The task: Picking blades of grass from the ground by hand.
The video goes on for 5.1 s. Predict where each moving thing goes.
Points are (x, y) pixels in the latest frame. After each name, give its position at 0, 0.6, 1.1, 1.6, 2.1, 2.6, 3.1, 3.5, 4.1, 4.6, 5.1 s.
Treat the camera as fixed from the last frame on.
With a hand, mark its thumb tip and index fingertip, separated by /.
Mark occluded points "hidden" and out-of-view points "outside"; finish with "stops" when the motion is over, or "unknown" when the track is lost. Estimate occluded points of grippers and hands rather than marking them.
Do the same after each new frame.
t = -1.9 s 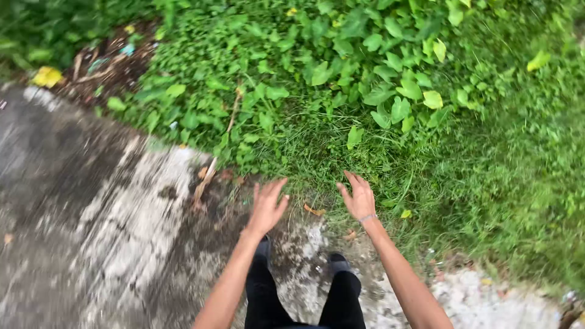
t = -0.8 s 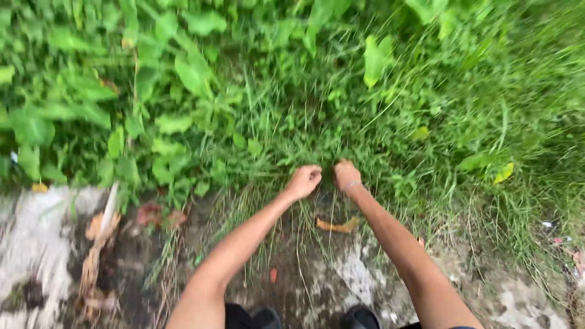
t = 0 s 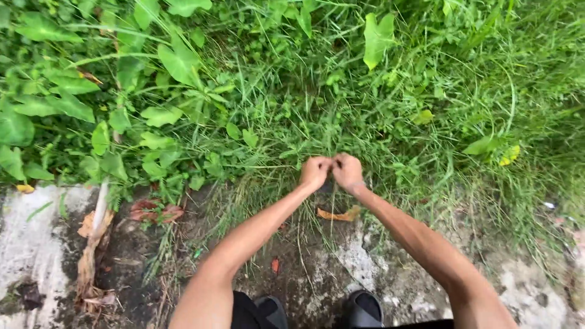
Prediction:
small tuft of grass: hidden hidden hidden hidden (318, 161) (320, 160) (300, 120) (140, 142) hidden hidden hidden
left hand: (331, 163)/(337, 163) (234, 95)/(233, 97) (277, 141)/(281, 142) (314, 184)/(314, 182) (324, 170)/(322, 167) (324, 165)/(324, 166) (302, 133)/(306, 133) (125, 152)/(131, 146) (124, 222)/(121, 225) (254, 215)/(259, 214) (305, 183)/(306, 185)
right hand: (332, 164)/(329, 165) (271, 117)/(265, 115) (327, 165)/(318, 175) (318, 177)/(317, 177) (320, 171)/(317, 173) (321, 172)/(315, 176) (316, 147)/(312, 149) (180, 170)/(169, 166) (169, 223)/(155, 214) (257, 227)/(254, 225) (323, 160)/(317, 160)

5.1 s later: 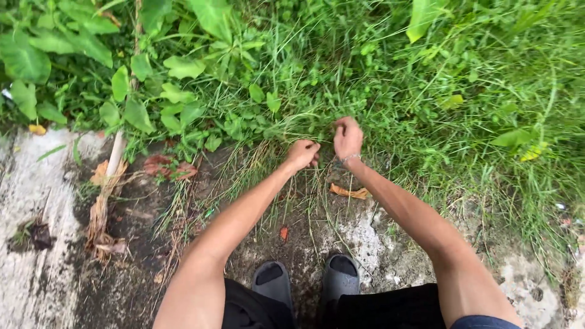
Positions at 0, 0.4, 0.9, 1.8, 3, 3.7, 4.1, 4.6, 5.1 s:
bundle of grass blades: hidden (296, 124) (297, 118) (300, 123) (160, 80) (153, 178) (149, 187) stops
left hand: (319, 147)/(319, 150) (321, 127)/(322, 129) (325, 130)/(324, 128) (323, 124)/(321, 124) (108, 80)/(121, 101) (139, 189)/(144, 193) (205, 170)/(217, 172) (293, 171)/(296, 164) (296, 158)/(294, 153)
right hand: (340, 127)/(335, 126) (331, 124)/(332, 121) (333, 126)/(339, 123) (325, 131)/(322, 132) (140, 100)/(137, 109) (159, 188)/(152, 182) (202, 176)/(203, 174) (300, 167)/(295, 160) (306, 168)/(306, 157)

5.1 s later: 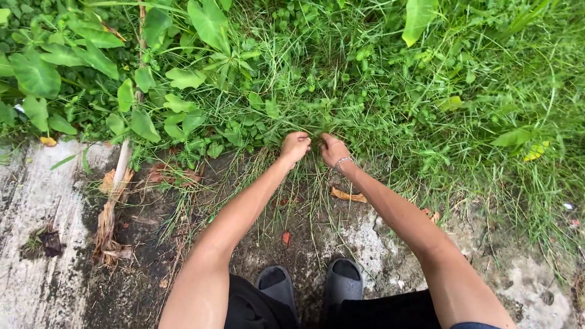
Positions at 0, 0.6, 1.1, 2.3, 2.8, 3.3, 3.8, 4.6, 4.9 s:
thin grass stalk: hidden (302, 116) (152, 70) hidden hidden hidden hidden hidden hidden
leafy grass sprig: hidden hidden hidden hidden hidden (324, 116) (320, 111) (296, 76) (217, 52)
left hand: (310, 141)/(307, 136) (313, 131)/(317, 130) (171, 86)/(178, 85) (266, 147)/(271, 151) (320, 140)/(321, 134) (325, 128)/(323, 125) (319, 124)/(321, 121) (304, 96)/(304, 96) (227, 63)/(231, 65)
right hand: (320, 150)/(319, 140) (317, 141)/(315, 141) (208, 101)/(205, 105) (254, 143)/(255, 142) (327, 143)/(324, 140) (324, 131)/(321, 127) (320, 130)/(317, 128) (306, 102)/(307, 112) (253, 92)/(256, 103)

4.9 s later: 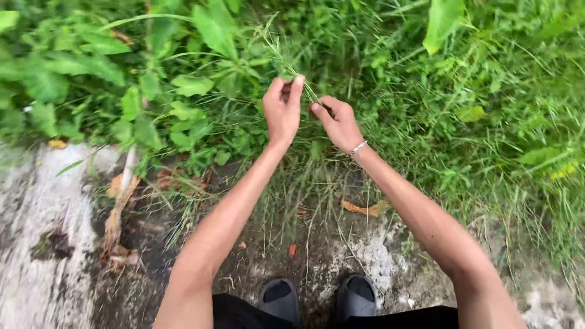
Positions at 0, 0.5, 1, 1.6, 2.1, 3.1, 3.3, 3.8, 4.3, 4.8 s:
leafy grass sprig: (289, 69) (162, 140) hidden hidden hidden hidden hidden hidden hidden hidden
small tuft of grass: hidden hidden hidden hidden hidden (328, 139) (335, 135) (335, 88) (212, 101) (163, 186)
left hand: (299, 80)/(301, 82) (166, 142)/(169, 145) (185, 186)/(189, 183) (275, 166)/(278, 165) (318, 158)/(320, 155) (326, 143)/(326, 139) (333, 141)/(333, 137) (339, 103)/(337, 101) (218, 112)/(221, 111) (170, 185)/(171, 183)
right hand: (314, 106)/(316, 116) (197, 150)/(200, 151) (201, 175)/(192, 170) (285, 169)/(284, 168) (342, 153)/(339, 155) (328, 145)/(323, 146) (334, 143)/(331, 145) (341, 108)/(335, 113) (239, 126)/(236, 127) (179, 194)/(174, 189)

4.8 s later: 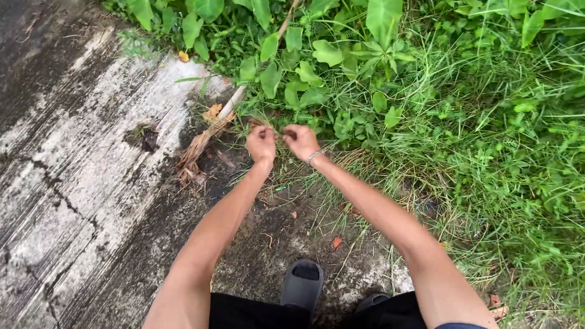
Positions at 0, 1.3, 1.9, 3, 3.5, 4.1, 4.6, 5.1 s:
small broad-leaved weed: hidden (348, 133) (345, 133) (296, 139) hidden hidden hidden hidden
left hand: (272, 129)/(273, 128) (347, 149)/(348, 143) (348, 143)/(345, 142) (296, 151)/(298, 155) (351, 162)/(357, 161) (417, 179)/(420, 170) (411, 177)/(415, 178) (430, 169)/(433, 172)
right hand: (283, 140)/(280, 134) (353, 150)/(352, 140) (350, 147)/(348, 147) (316, 153)/(310, 148) (353, 174)/(351, 172) (414, 181)/(413, 171) (411, 173)/(409, 170) (424, 167)/(419, 165)

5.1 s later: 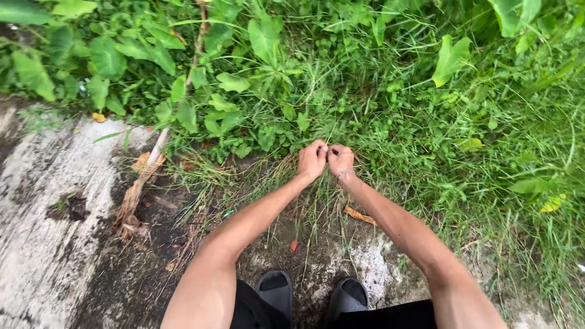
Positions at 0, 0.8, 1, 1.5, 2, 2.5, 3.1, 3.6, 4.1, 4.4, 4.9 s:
bundle of grass blades: (206, 174) (206, 174) (206, 174) (179, 163) (123, 167) outside outside outside outside outside outside
left hand: (325, 149)/(328, 150) (184, 170)/(184, 169) (186, 176)/(186, 177) (181, 171)/(189, 173) (66, 153)/(83, 162) outside outside outside outside outside outside
right hand: (328, 150)/(325, 149) (173, 151)/(170, 144) (184, 162)/(176, 157) (186, 178)/(187, 173) (128, 179)/(131, 177) outside outside outside outside outside (32, 51)/(32, 50)

